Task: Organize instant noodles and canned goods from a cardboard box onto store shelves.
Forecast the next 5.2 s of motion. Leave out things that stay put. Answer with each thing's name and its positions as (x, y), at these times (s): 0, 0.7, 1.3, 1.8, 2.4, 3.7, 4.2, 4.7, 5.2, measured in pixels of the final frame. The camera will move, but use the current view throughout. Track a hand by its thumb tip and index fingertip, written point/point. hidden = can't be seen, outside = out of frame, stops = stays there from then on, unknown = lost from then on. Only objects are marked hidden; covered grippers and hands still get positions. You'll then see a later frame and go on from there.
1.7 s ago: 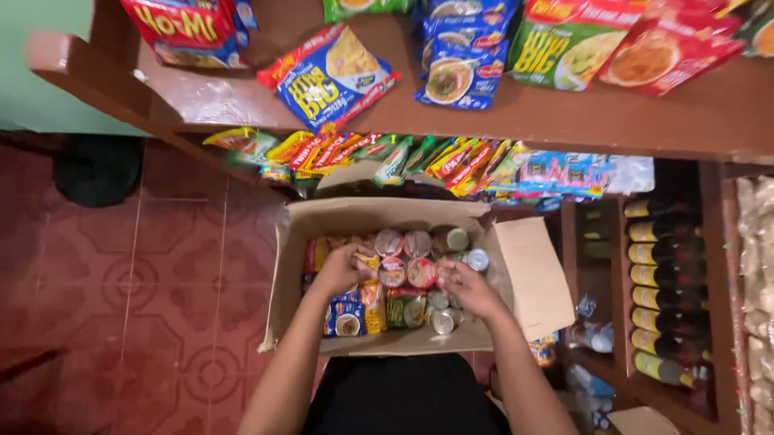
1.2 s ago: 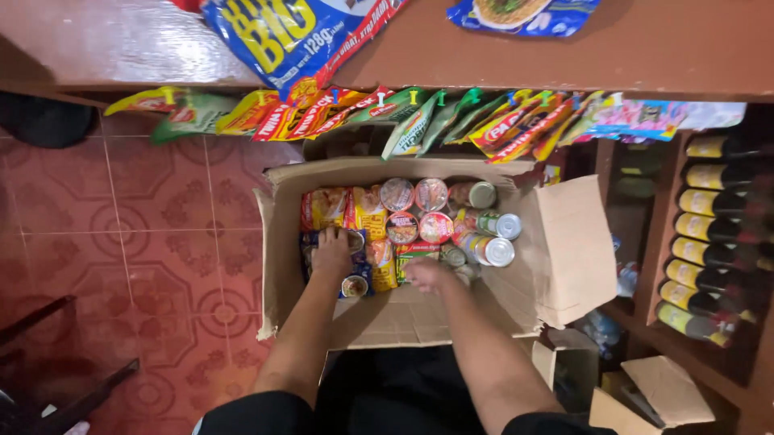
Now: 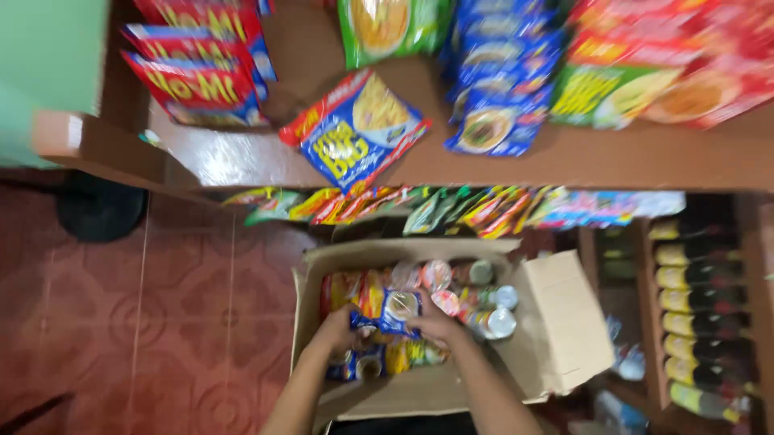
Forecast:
small blue noodle packet: (366, 320) (449, 325) (510, 391) (475, 353) (390, 256) outside outside outside outside
small blue noodle packet: (400, 311) (509, 357) (535, 420) (560, 413) (418, 289) (307, 61) (309, 34) (305, 35) (287, 26)
left hand: (365, 337)/(359, 321) (446, 338)/(429, 296) (499, 404)/(478, 323) (458, 346)/(458, 324) (411, 314)/(336, 211) (324, 95)/(323, 64) (329, 86)/(316, 52) (329, 98)/(309, 52) (337, 151)/(333, 124)
right hand: (406, 327)/(403, 291) (511, 372)/(514, 331) (532, 414)/(520, 368) (566, 387)/(561, 337) (408, 280)/(461, 192) outside outside (318, 19)/outside (300, 40)/outside

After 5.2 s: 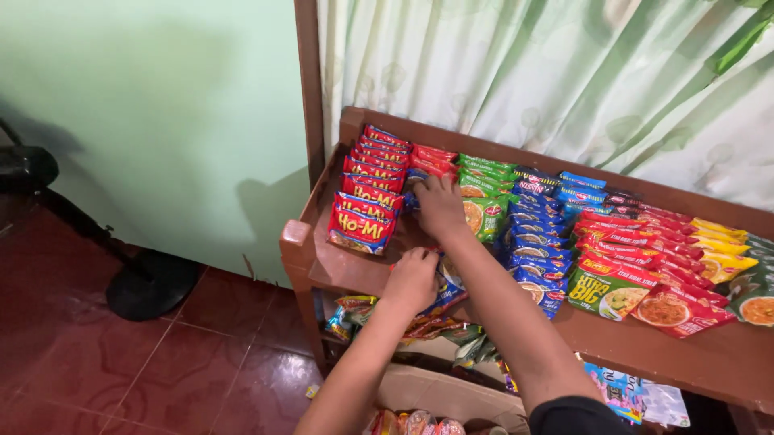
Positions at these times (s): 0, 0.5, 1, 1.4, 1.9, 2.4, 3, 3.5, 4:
small blue noodle packet: (415, 202) (438, 210) (421, 200) stops
blue Xtra Big noodle packet: (447, 288) (447, 288) (455, 275) (446, 272) (448, 268) (519, 327) (613, 378) (624, 313) (616, 298)
left hand: (430, 276)/(432, 259) (436, 219)/(427, 212) (451, 271)/(430, 245) (448, 268)/(425, 252) (445, 267)/(424, 245) (500, 310)/(500, 298) (606, 392)/(597, 350) (620, 349)/(611, 324) (612, 358)/(607, 314)
right hand: (422, 210)/(416, 186) (446, 220)/(452, 194) (422, 206)/(435, 191) (420, 201)/(438, 179) (486, 344)/(490, 334) (535, 394)/(566, 367) (624, 399)/(640, 369) (628, 323)/(642, 307) (630, 314)/(652, 317)

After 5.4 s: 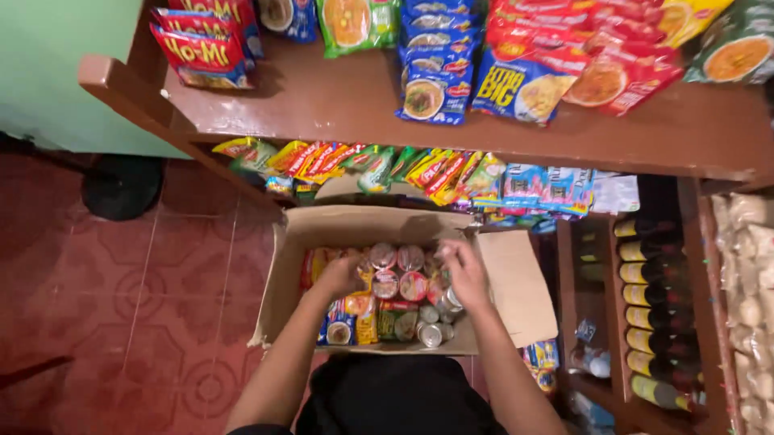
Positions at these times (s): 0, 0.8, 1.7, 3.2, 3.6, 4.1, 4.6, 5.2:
bunch of blue noodle packets: (339, 329) (348, 308) (347, 310) (417, 259) (401, 269) (411, 259) (417, 263) (412, 256)
left hand: (370, 280)/(367, 270) (343, 299)/(335, 285) (338, 324)/(340, 299) (405, 254)/(407, 238) (388, 250)/(391, 224) (396, 234)/(393, 220) (390, 220)/(380, 221) (376, 218)/(395, 215)
right hand: (451, 249)/(449, 238) (411, 315)/(413, 318) (358, 315)/(361, 313) (454, 245)/(451, 240) (452, 249)/(445, 240) (409, 254)/(428, 223) (415, 249)/(436, 221) (418, 252)/(440, 224)

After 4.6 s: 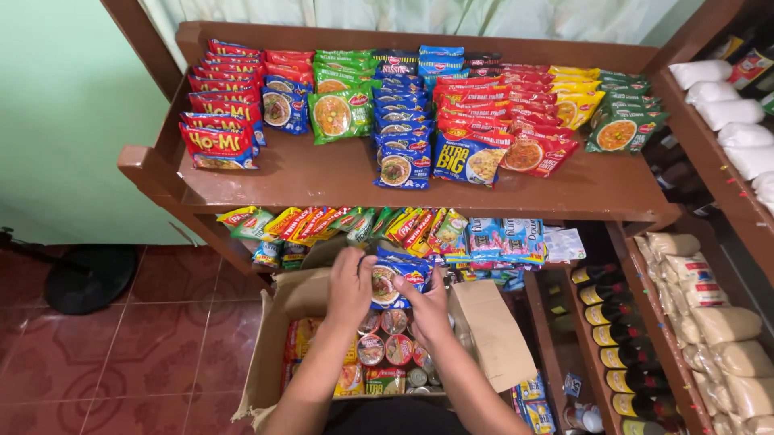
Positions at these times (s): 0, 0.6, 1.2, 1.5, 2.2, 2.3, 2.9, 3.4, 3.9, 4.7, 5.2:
bunch of blue noodle packets: (399, 279) (396, 282) (398, 284) (401, 283) (414, 291) (417, 292) (412, 291) (406, 306) (399, 303) (278, 235) (232, 122)
left hand: (372, 256)/(364, 259) (359, 262)/(375, 260) (348, 264)/(371, 248) (351, 263)/(371, 251) (373, 285)/(377, 265) (362, 283)/(374, 266) (380, 278)/(383, 282) (381, 283)/(369, 280) (400, 297)/(391, 287) (317, 238)/(290, 204) (286, 169)/(264, 142)
right hand: (396, 278)/(410, 256) (398, 283)/(414, 260) (418, 273)/(413, 276) (425, 273)/(418, 277) (452, 271)/(435, 276) (459, 268)/(442, 264) (458, 273)/(435, 266) (445, 272)/(430, 267) (443, 274)/(426, 274) (336, 244)/(343, 214) (288, 147)/(307, 124)

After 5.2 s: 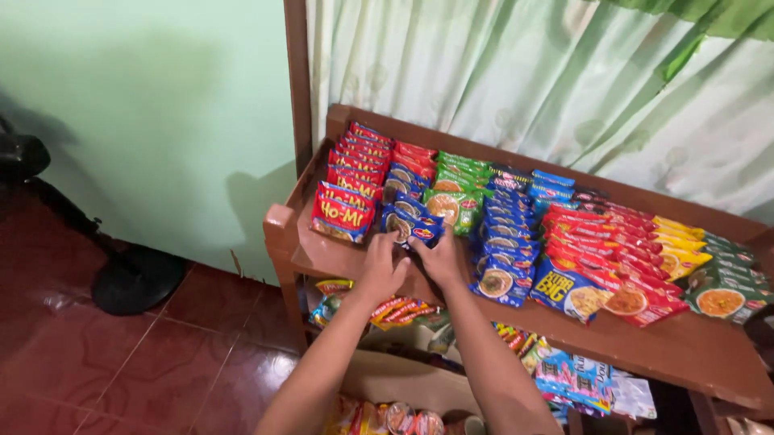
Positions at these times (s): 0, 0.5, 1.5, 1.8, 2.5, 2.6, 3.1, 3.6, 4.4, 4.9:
bunch of blue noodle packets: (410, 225) (401, 209) (403, 213) (401, 221) (366, 221) stops
red Ho-Mi noodle packets: (342, 214) (342, 214) (342, 214) (342, 214) (319, 256) (323, 253) (341, 211) (345, 214) (355, 223) (355, 223)
left hand: (407, 259)/(397, 230) (408, 262)/(395, 229) (407, 256)/(398, 227) (404, 269)/(405, 251) (303, 272)/(290, 263) (307, 264)/(296, 256) (331, 235)/(326, 222) (330, 247)/(327, 223) outside outside
right hand: (411, 237)/(432, 221) (408, 226)/(432, 210) (407, 227)/(432, 226) (406, 228)/(434, 225) (332, 306)/(328, 253) (330, 287)/(334, 246) (356, 222)/(362, 219) (361, 234)/(369, 237) outside outside

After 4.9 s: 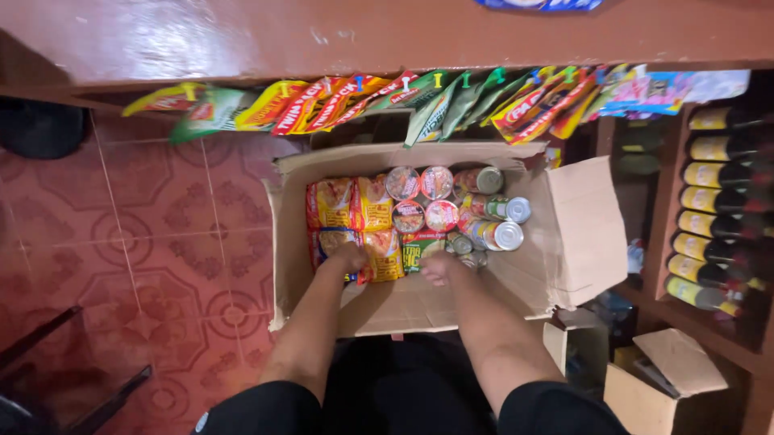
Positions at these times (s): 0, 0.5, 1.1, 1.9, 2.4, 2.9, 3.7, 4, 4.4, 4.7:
green Xtra Big noodle packets: (421, 251) (442, 241) (433, 250) (430, 261) (424, 258) (422, 285) (543, 306) (541, 307) (584, 372) (611, 387)
left hand: (368, 259)/(359, 258) (383, 245)/(374, 242) (413, 250)/(409, 249) (413, 266)/(405, 250) (404, 270)/(395, 259) (417, 294)/(408, 256) (481, 230)/(464, 226) (475, 241)/(455, 221) (463, 264)/(468, 229) (485, 281)/(470, 257)
right hand: (418, 263)/(421, 265) (402, 253)/(409, 249) (445, 247)/(446, 233) (442, 278)/(442, 277) (433, 269)/(434, 269) (431, 300)/(428, 295) (622, 253)/(574, 215) (636, 254)/(566, 230) (729, 304)/(628, 255) (731, 285)/(677, 263)

